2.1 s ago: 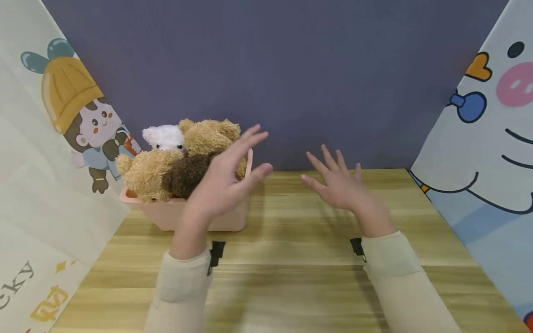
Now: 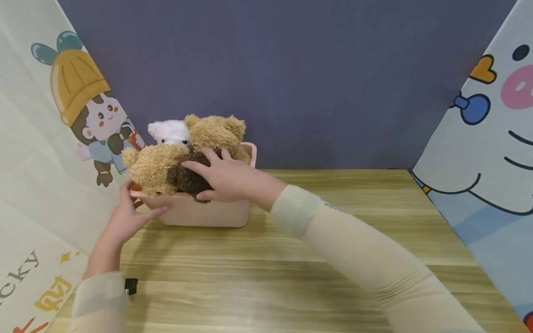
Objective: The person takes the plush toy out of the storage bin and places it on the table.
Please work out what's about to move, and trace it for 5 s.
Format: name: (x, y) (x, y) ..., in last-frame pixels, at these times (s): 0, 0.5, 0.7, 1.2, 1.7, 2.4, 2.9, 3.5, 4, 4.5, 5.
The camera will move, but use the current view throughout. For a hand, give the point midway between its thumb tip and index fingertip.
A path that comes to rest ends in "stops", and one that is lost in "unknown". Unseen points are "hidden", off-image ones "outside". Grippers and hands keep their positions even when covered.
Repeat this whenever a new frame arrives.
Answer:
dark brown teddy bear: (192, 179) (190, 181) (192, 183) (194, 182) (206, 176) (221, 150) (264, 100) (297, 116) (295, 143) (294, 156) (288, 161)
left hand: (147, 192) (147, 190) (147, 190) (147, 191) (148, 190) (148, 191) (140, 191) (138, 184) stops
right hand: (188, 180) (188, 185) (188, 186) (190, 184) (203, 177) (230, 137) (294, 78) (310, 88) (299, 120) (299, 137) (298, 144)

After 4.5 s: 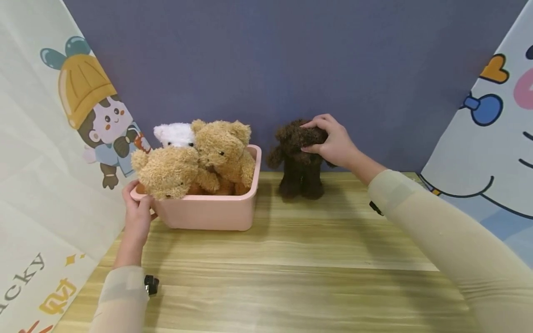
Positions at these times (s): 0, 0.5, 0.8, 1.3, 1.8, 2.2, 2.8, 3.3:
dark brown teddy bear: (300, 158) (295, 163) (293, 168) (292, 169) (292, 169) (293, 168) (296, 162) (298, 162)
right hand: (305, 138) (303, 146) (306, 153) (306, 158) (302, 156) (310, 152) (302, 132) (299, 106)

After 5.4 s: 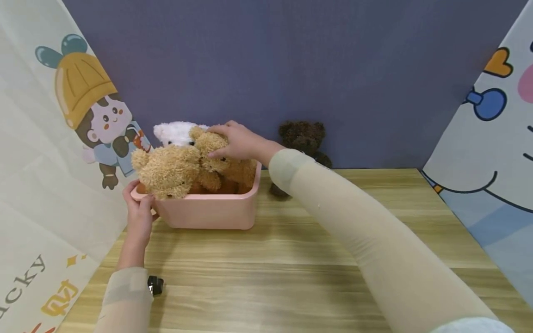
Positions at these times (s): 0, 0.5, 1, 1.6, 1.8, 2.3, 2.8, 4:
tan teddy bear: (225, 163) (226, 162) (227, 160) (230, 160) (231, 161) (231, 155) (242, 126) (372, 134)

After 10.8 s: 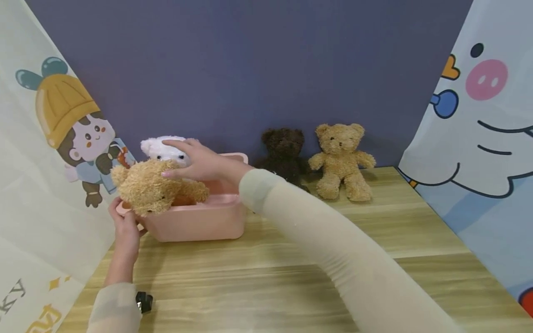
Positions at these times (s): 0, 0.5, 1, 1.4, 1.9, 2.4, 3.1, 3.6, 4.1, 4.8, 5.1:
tan teddy bear: (155, 188) (152, 187) (150, 189) (151, 191) (152, 191) (152, 190) (161, 177) (213, 162) (268, 149) (301, 168) (295, 189)
right hand: (161, 157) (147, 175) (141, 182) (146, 183) (150, 185) (154, 185) (185, 177) (256, 168) (318, 160) (341, 163) (314, 174)

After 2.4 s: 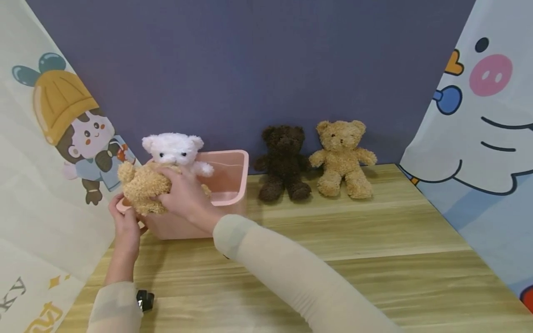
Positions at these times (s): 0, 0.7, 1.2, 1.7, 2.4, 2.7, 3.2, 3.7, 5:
tan teddy bear: (152, 188) (160, 174) (212, 159) (268, 146) (302, 165) (296, 186) (290, 199) (287, 199) (286, 211)
right hand: (154, 182) (185, 175) (255, 165) (319, 157) (342, 161) (315, 172) (302, 182) (300, 181) (289, 179)

